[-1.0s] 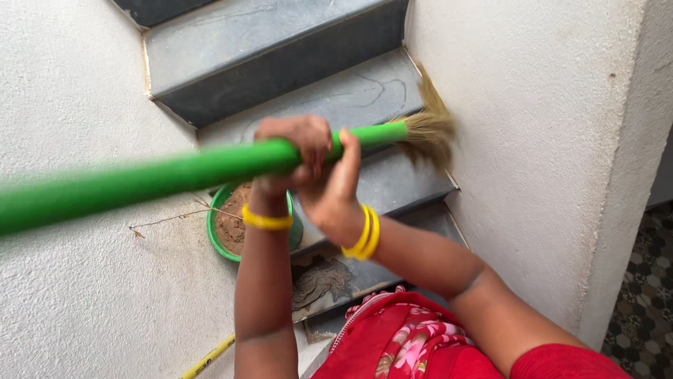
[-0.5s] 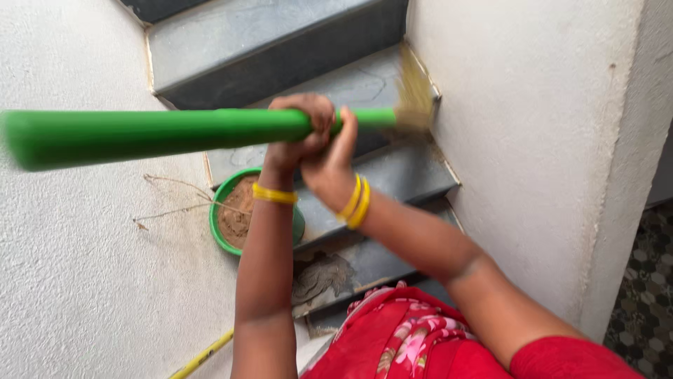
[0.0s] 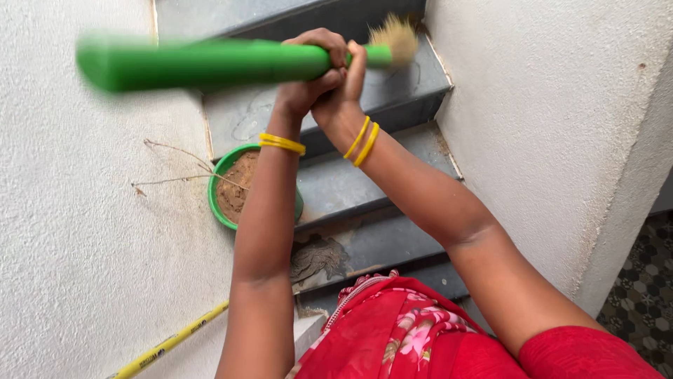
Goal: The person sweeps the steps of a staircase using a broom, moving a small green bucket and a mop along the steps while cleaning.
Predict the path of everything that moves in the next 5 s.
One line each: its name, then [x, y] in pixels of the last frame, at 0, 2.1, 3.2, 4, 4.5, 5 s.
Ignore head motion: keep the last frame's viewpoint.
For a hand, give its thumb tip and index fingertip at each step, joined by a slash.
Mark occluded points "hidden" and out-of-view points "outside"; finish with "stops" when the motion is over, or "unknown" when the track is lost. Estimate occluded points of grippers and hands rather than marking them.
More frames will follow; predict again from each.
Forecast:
green-handled grass broom: [321, 61] [368, 19] [240, 108] [229, 103] [237, 121] [187, 135]
left hand: [347, 70]/[339, 62] [356, 30]/[353, 22] [239, 95]/[226, 90] [140, 105]/[142, 110] [205, 95]/[196, 97] [138, 111]/[123, 121]
right hand: [356, 45]/[329, 55] [368, 46]/[377, 16] [242, 132]/[239, 105] [264, 125]/[244, 92] [274, 143]/[274, 123] [229, 154]/[221, 128]

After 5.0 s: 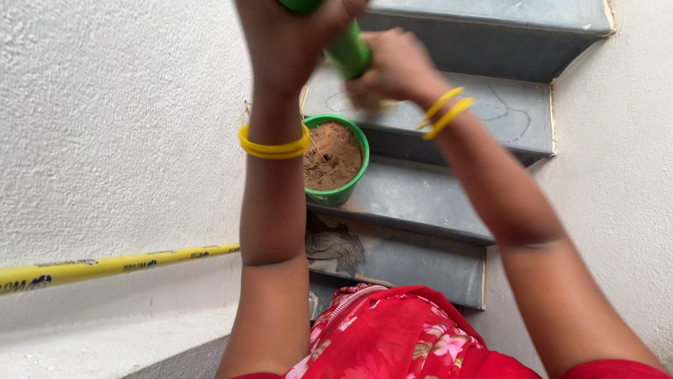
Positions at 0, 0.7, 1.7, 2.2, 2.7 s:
green-handled grass broom: [349, 53] [493, 129] [551, 118] [533, 125] [518, 107]
left hand: [363, 6]/[338, 6] [491, 146]/[491, 126] [538, 62]/[543, 56] [542, 118]/[545, 98] [547, 135]/[553, 118]
right hand: [352, 92]/[358, 62] [494, 145]/[497, 124] [559, 163]/[541, 136] [546, 156]/[540, 129] [523, 122]/[527, 91]

